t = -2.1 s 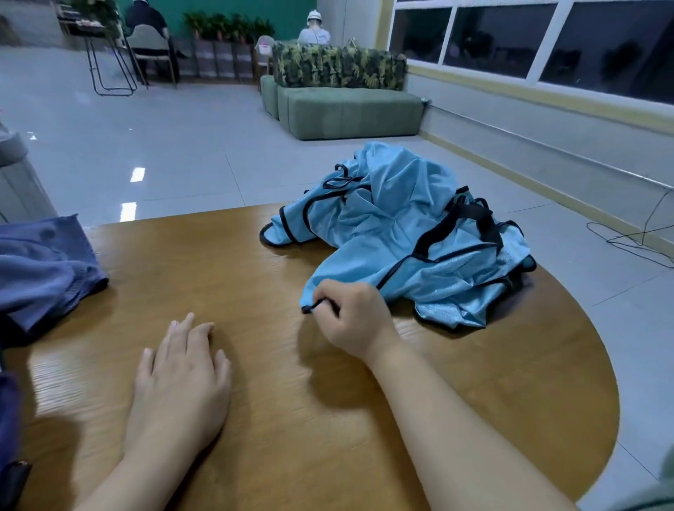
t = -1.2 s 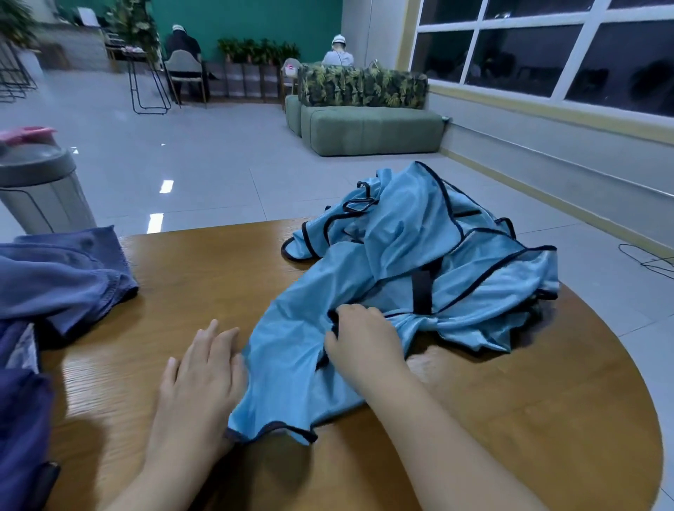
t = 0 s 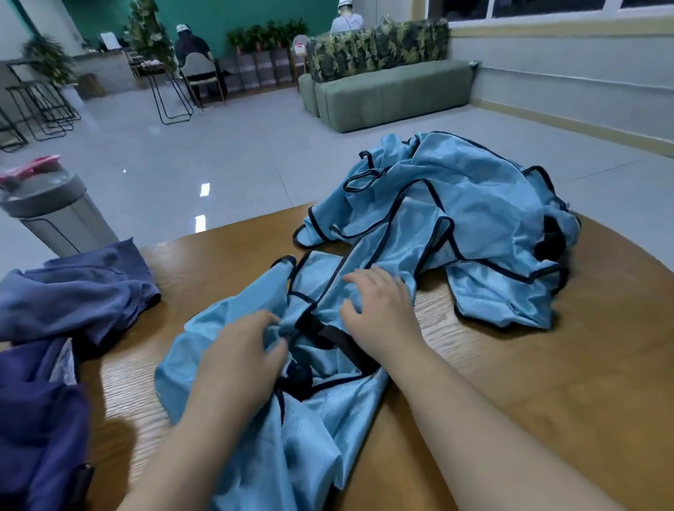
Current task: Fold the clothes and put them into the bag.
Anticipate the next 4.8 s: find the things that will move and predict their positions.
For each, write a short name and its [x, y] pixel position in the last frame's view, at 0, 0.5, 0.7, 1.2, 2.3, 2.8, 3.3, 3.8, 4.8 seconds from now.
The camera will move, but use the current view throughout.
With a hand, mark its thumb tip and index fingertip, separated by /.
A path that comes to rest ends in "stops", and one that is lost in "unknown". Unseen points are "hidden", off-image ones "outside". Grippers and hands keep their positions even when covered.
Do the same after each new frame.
light blue sports bib with black trim: [300, 374] [282, 415] [284, 415] [301, 426] [270, 366] [256, 351] [257, 345] [258, 347] [264, 350]
left hand: [284, 329]/[281, 317] [210, 377]/[246, 321] [265, 354]/[277, 346] [286, 300]/[277, 285] [227, 288]/[220, 283] [205, 248]/[207, 246] [229, 259]/[233, 266] [250, 272]/[256, 251] [238, 270]/[231, 245]
right hand: [345, 292]/[342, 271] [327, 291]/[312, 287] [353, 276]/[352, 267] [334, 295]/[341, 272] [334, 257]/[329, 235] [298, 259]/[302, 222] [279, 253]/[278, 232] [305, 238]/[314, 237] [273, 262]/[268, 247]

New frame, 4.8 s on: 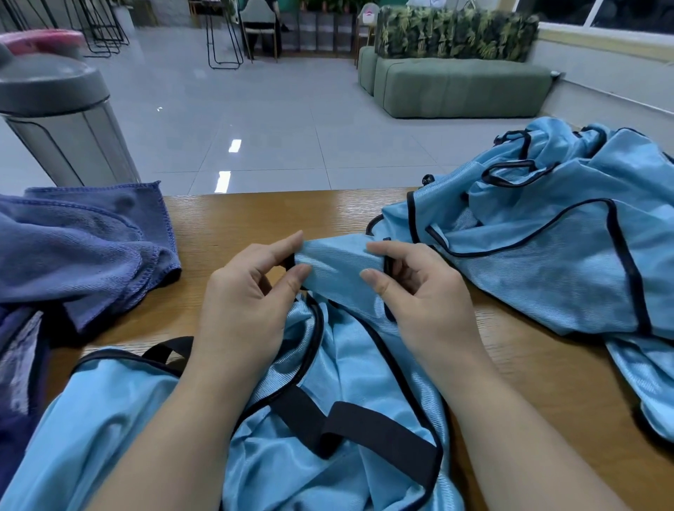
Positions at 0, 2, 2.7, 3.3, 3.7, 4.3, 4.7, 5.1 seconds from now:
light blue sports bib with black trim: [326, 406] [292, 390] [277, 415] [290, 398] [298, 474] [295, 411] [278, 378] [280, 383]
left hand: [307, 267]/[305, 227] [161, 196]/[172, 212] [291, 340]/[246, 250] [219, 232]/[205, 242] [361, 428]/[382, 419] [231, 287]/[264, 251] [226, 240]/[225, 178] [230, 250]/[192, 250]
right hand: [359, 268]/[362, 245] [398, 286]/[386, 288] [368, 269]/[364, 261] [406, 244]/[401, 240] [405, 242]/[383, 268] [391, 270]/[413, 305] [403, 262]/[421, 229] [380, 258]/[377, 263]

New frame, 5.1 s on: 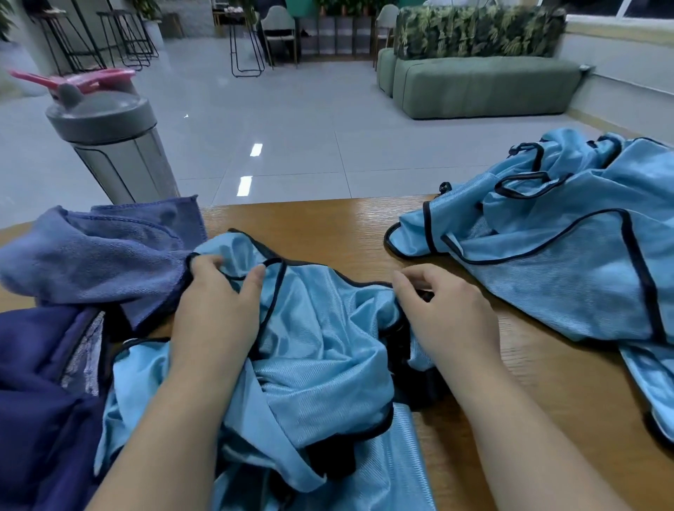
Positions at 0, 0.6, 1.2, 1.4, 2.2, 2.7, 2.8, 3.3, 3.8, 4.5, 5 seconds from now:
light blue sports bib with black trim: [305, 379] [307, 376] [321, 391] [323, 392] [328, 379] [326, 379] [326, 379] [328, 381] [330, 399] [323, 436] [330, 391]
left hand: [260, 259]/[227, 258] [305, 269]/[295, 257] [373, 300]/[357, 270] [377, 312]/[376, 290] [367, 266]/[341, 278] [360, 273]/[357, 258] [343, 269]/[348, 258] [342, 267]/[317, 283] [346, 327]/[411, 302] [456, 366]/[444, 368] [354, 259]/[357, 282]
right hand: [397, 267]/[394, 270] [379, 264]/[374, 276] [460, 228]/[374, 251] [389, 265]/[365, 257] [411, 248]/[423, 217] [382, 269]/[384, 238] [377, 272]/[379, 250] [392, 257]/[397, 261] [387, 260]/[389, 265] [465, 242]/[442, 259] [400, 240]/[401, 250]

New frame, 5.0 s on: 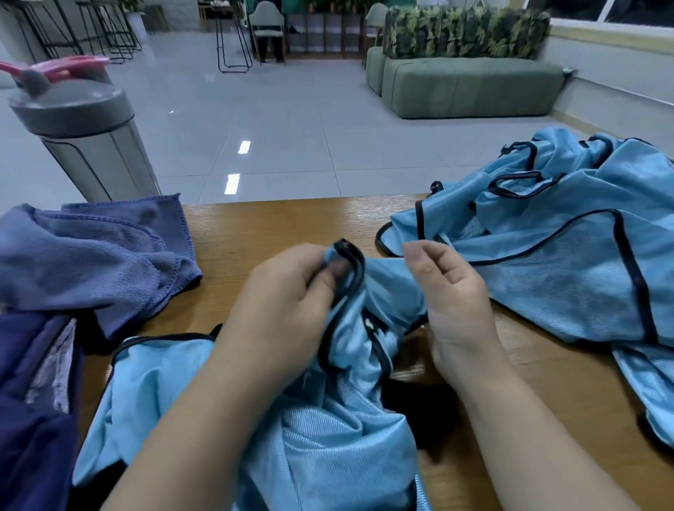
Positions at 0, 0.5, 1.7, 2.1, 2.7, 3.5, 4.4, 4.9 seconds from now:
left hand: [345, 261]/[349, 284] [291, 227]/[294, 256] unknown
right hand: [393, 240]/[394, 251] [432, 239]/[423, 237] unknown

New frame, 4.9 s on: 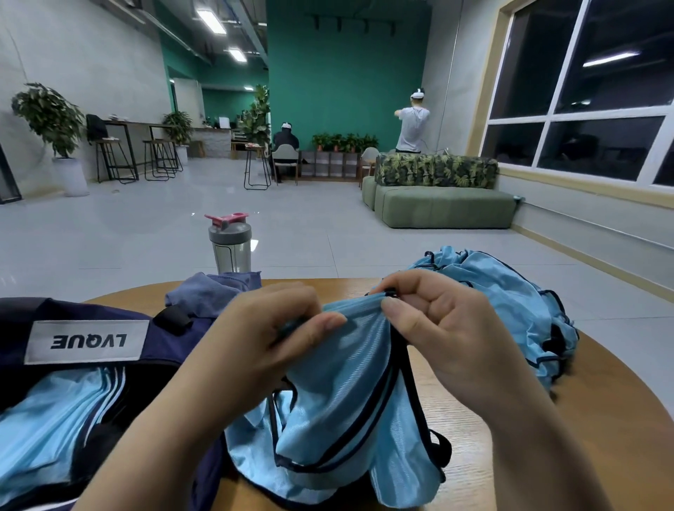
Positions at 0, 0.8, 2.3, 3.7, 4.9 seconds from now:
light blue sports bib with black trim: [337, 411] [346, 315] [323, 121] [360, 332] [351, 374]
left hand: [342, 316]/[311, 335] [336, 144]/[326, 132] outside [296, 307]/[320, 306] [311, 323]/[327, 319]
right hand: [382, 305]/[366, 294] [360, 122]/[348, 131] outside [389, 218]/[387, 224] [378, 328]/[390, 325]

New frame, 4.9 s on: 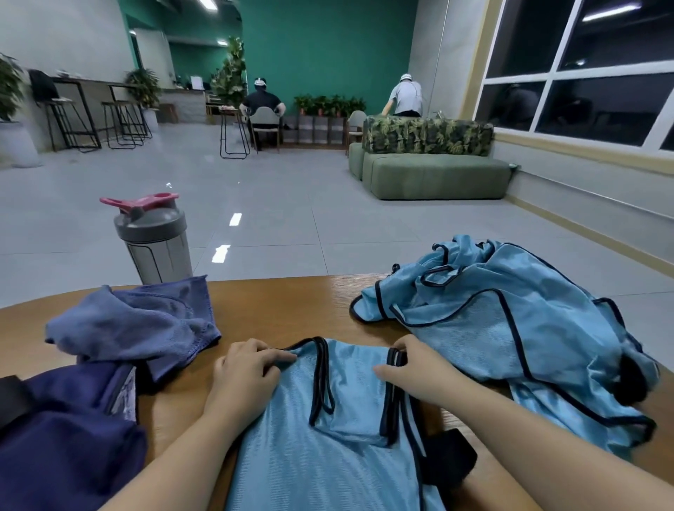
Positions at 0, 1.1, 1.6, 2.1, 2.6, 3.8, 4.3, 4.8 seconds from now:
light blue sports bib with black trim: [332, 437] [331, 450] outside outside outside outside outside outside
left hand: [274, 357]/[298, 348] [248, 333]/[258, 324] outside outside outside [262, 374]/[255, 378] outside outside
right hand: [371, 366]/[388, 356] [398, 341]/[400, 336] outside outside outside [412, 384]/[415, 370] outside outside

